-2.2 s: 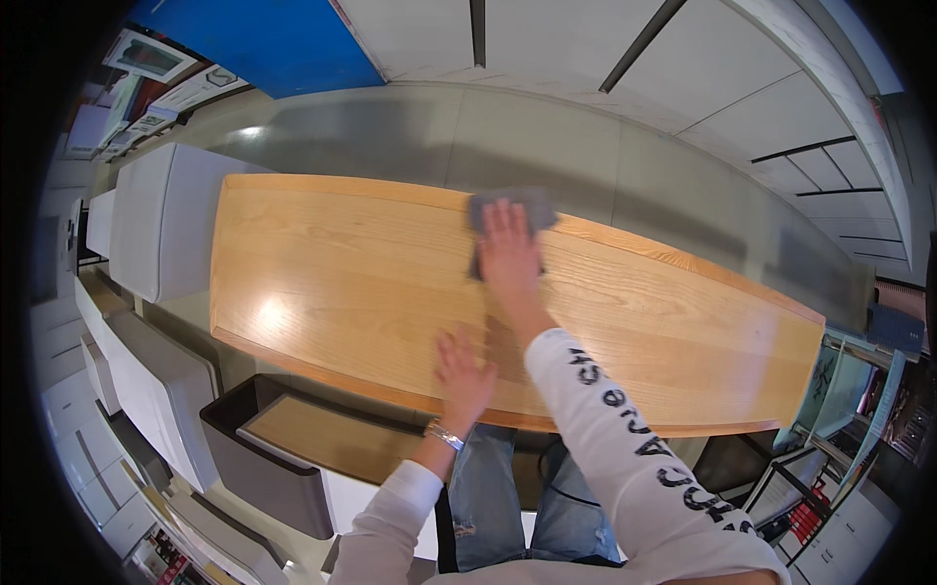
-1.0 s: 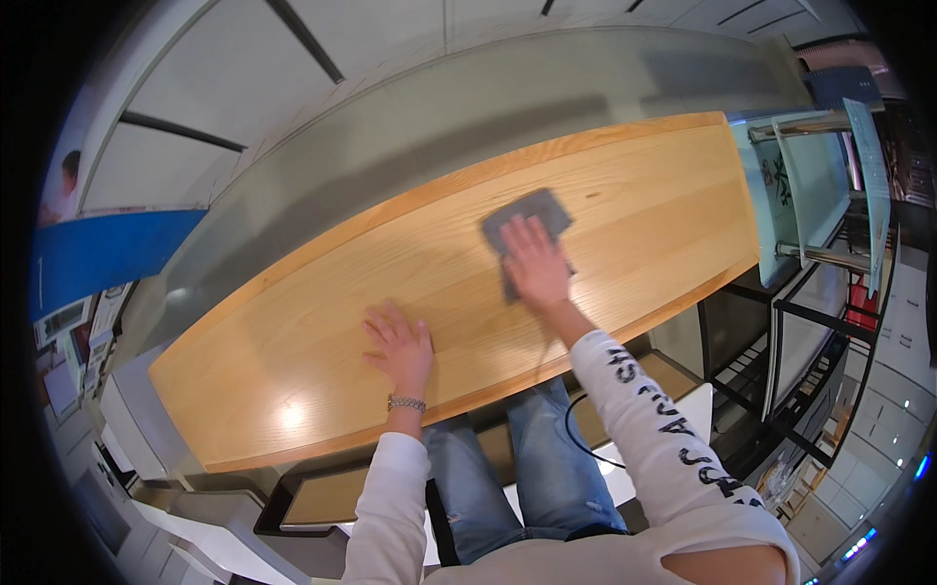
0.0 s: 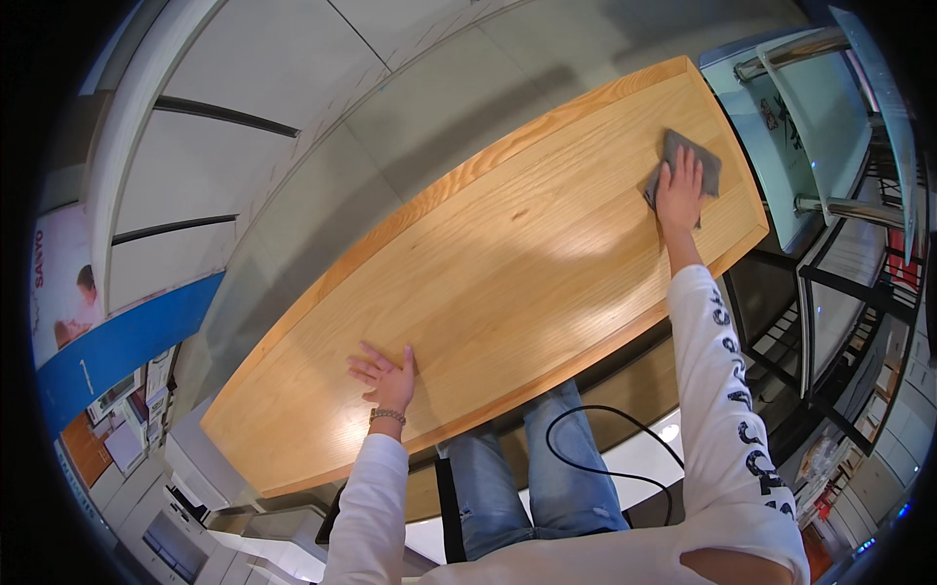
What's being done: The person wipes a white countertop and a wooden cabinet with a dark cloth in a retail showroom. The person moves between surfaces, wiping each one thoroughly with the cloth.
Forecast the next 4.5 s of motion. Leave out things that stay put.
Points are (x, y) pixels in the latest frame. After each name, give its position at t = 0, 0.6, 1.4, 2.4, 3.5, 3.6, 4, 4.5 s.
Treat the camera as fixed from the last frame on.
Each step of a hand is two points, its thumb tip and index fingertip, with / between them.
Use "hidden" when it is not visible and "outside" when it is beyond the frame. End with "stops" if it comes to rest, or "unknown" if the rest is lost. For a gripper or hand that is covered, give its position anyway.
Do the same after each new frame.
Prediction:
dark gray cloth: (682, 174) (540, 195) (440, 314) (567, 276) (744, 212) (731, 165) (733, 187) (717, 138)
right hand: (654, 166)/(670, 144) (535, 230)/(518, 206) (444, 342)/(427, 313) (553, 294)/(554, 264) (729, 192)/(751, 193) (715, 154)/(736, 150) (721, 171)/(743, 172) (709, 132)/(725, 122)

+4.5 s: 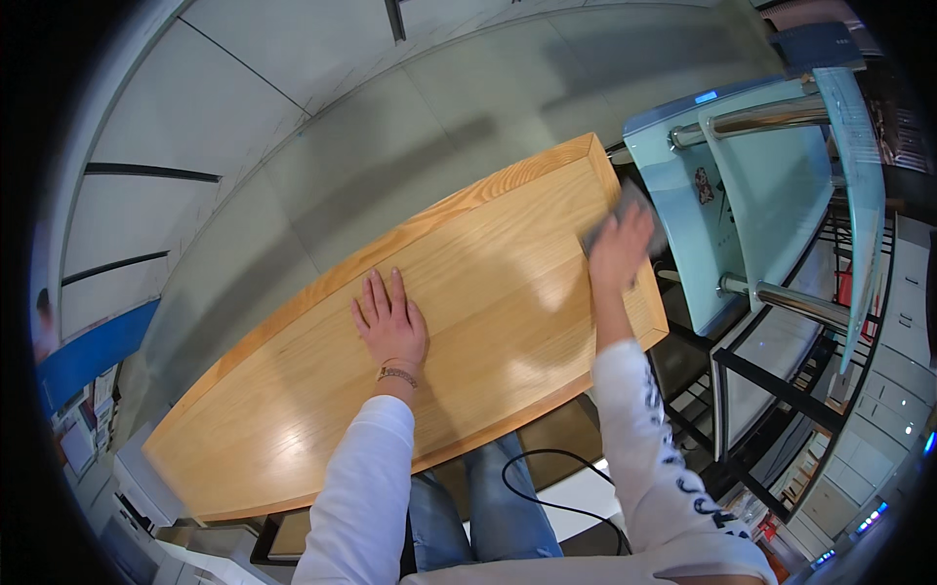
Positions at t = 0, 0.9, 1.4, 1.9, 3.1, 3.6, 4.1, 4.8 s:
dark gray cloth: (625, 227) (606, 369) (662, 331) (607, 252) (518, 193) (327, 286) (256, 327) (242, 352)
right hand: (615, 220)/(640, 206) (586, 370)/(612, 353) (651, 325)/(674, 319) (568, 246)/(602, 222) (491, 187)/(502, 155) (323, 301)/(305, 277) (254, 335)/(240, 315) (243, 362)/(228, 342)

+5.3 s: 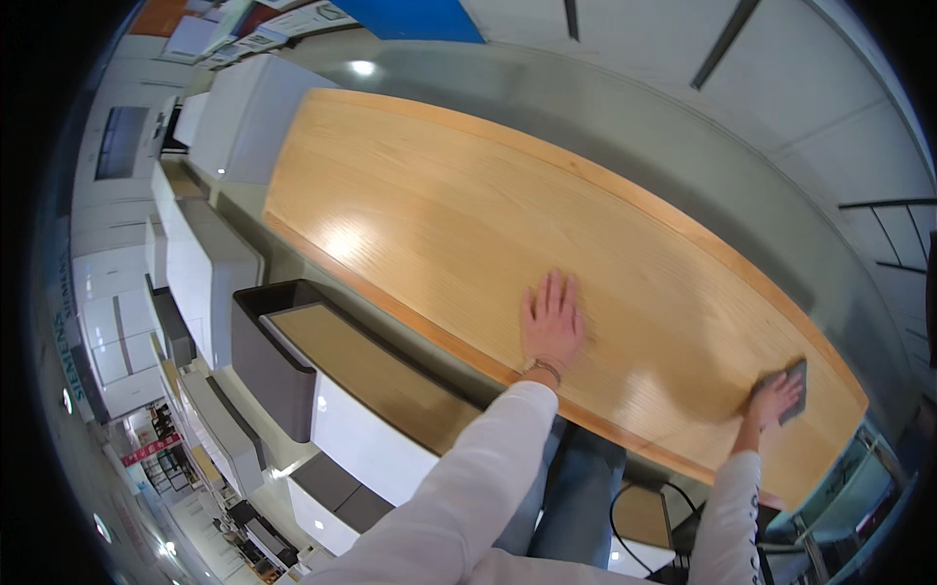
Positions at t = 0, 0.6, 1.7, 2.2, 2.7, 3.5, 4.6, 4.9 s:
dark gray cloth: (782, 392) (735, 294) (717, 359) (803, 404) (718, 408) (703, 436) (788, 381) (636, 218)
left hand: (575, 310)/(566, 275) (571, 313)/(565, 277) (559, 302)/(555, 268) (535, 287)/(534, 255) (662, 309)/(660, 274) (711, 333)/(718, 302) (551, 280)/(548, 246) (466, 222)/(453, 196)
right hand: (774, 366)/(788, 359) (710, 282)/(731, 262) (695, 362)/(719, 342) (792, 391)/(809, 383) (700, 427)/(716, 405) (683, 452)/(702, 431) (782, 353)/(800, 352) (615, 225)/(634, 197)

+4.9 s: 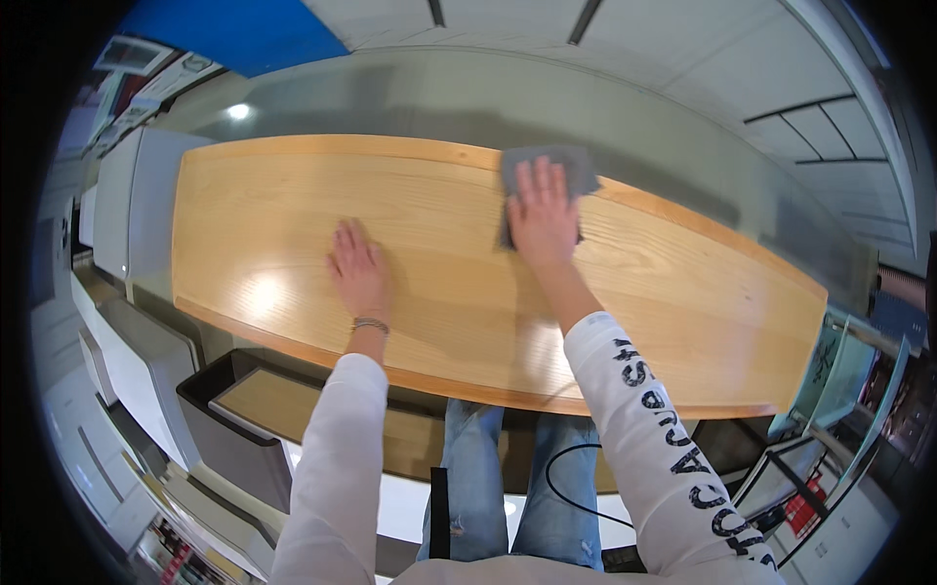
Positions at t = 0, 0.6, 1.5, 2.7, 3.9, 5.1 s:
dark gray cloth: (545, 189) (482, 171) (470, 230) (700, 365) (630, 382) (651, 387)
right hand: (525, 202)/(537, 168) (451, 179)/(466, 147) (449, 257)/(453, 219) (691, 358)/(712, 349) (615, 396)/(630, 372) (631, 379)/(657, 367)

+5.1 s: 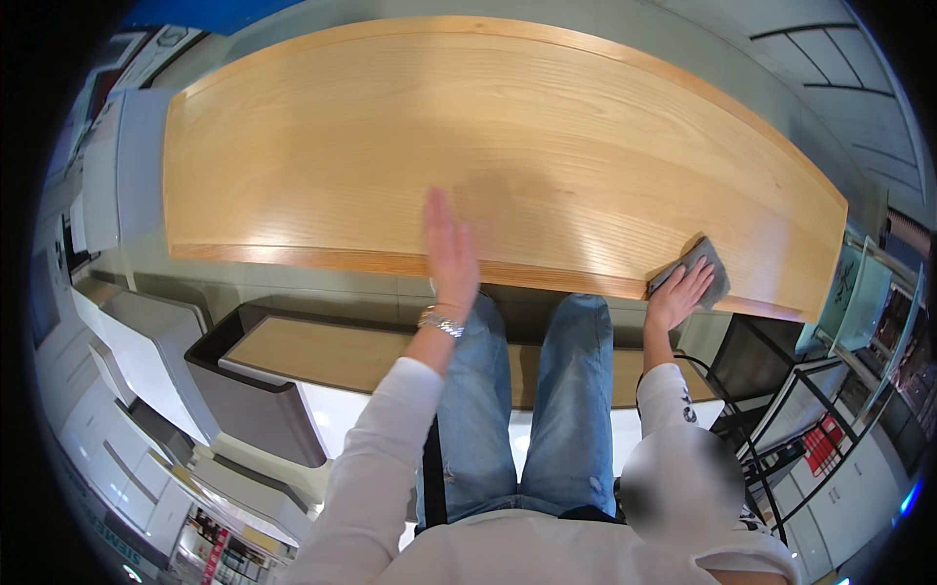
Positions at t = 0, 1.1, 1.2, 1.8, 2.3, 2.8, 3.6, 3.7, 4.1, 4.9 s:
dark gray cloth: (691, 275) (527, 176) (460, 165) (582, 65) (578, 75) (419, 49) (388, 103) (422, 76) (280, 73) (270, 71)
left hand: (462, 226)/(439, 190) (331, 123)/(309, 103) (327, 108)/(306, 89) (330, 109)/(309, 91) (331, 111)/(309, 92) (337, 106)/(315, 87) (264, 148)/(246, 129) (235, 160)/(216, 145) (206, 165)/(193, 158) (209, 164)/(197, 156)
right hand: (670, 265)/(695, 253) (494, 188)/(514, 152) (437, 189)/(446, 150) (554, 66)/(580, 43) (550, 91)/(562, 57) (401, 74)/(405, 39) (367, 130)/(377, 93) (396, 91)/(419, 55) (273, 94)/(272, 68) (260, 94)/(263, 66)

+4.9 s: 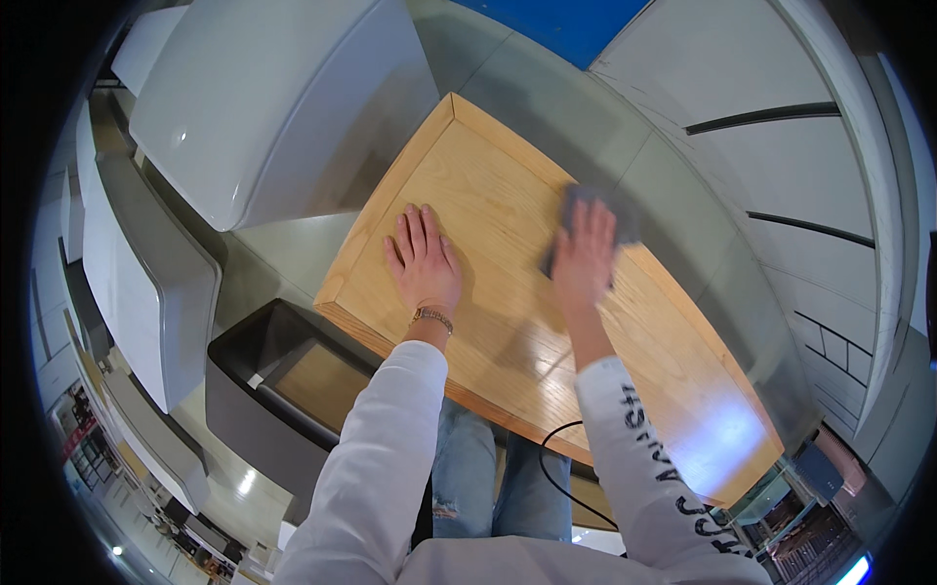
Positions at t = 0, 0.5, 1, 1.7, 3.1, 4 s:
dark gray cloth: (590, 227) (580, 242) (685, 394) (709, 400) (717, 435) (675, 470)
left hand: (440, 239)/(421, 206) (439, 240)/(421, 206) (437, 233)/(419, 201) (475, 249)/(463, 214) unknown
right hand: (561, 234)/(581, 203) (549, 253)/(576, 223) (676, 377)/(695, 372) (695, 394)/(714, 387) (702, 432)/(718, 425) (672, 459)/(686, 460)

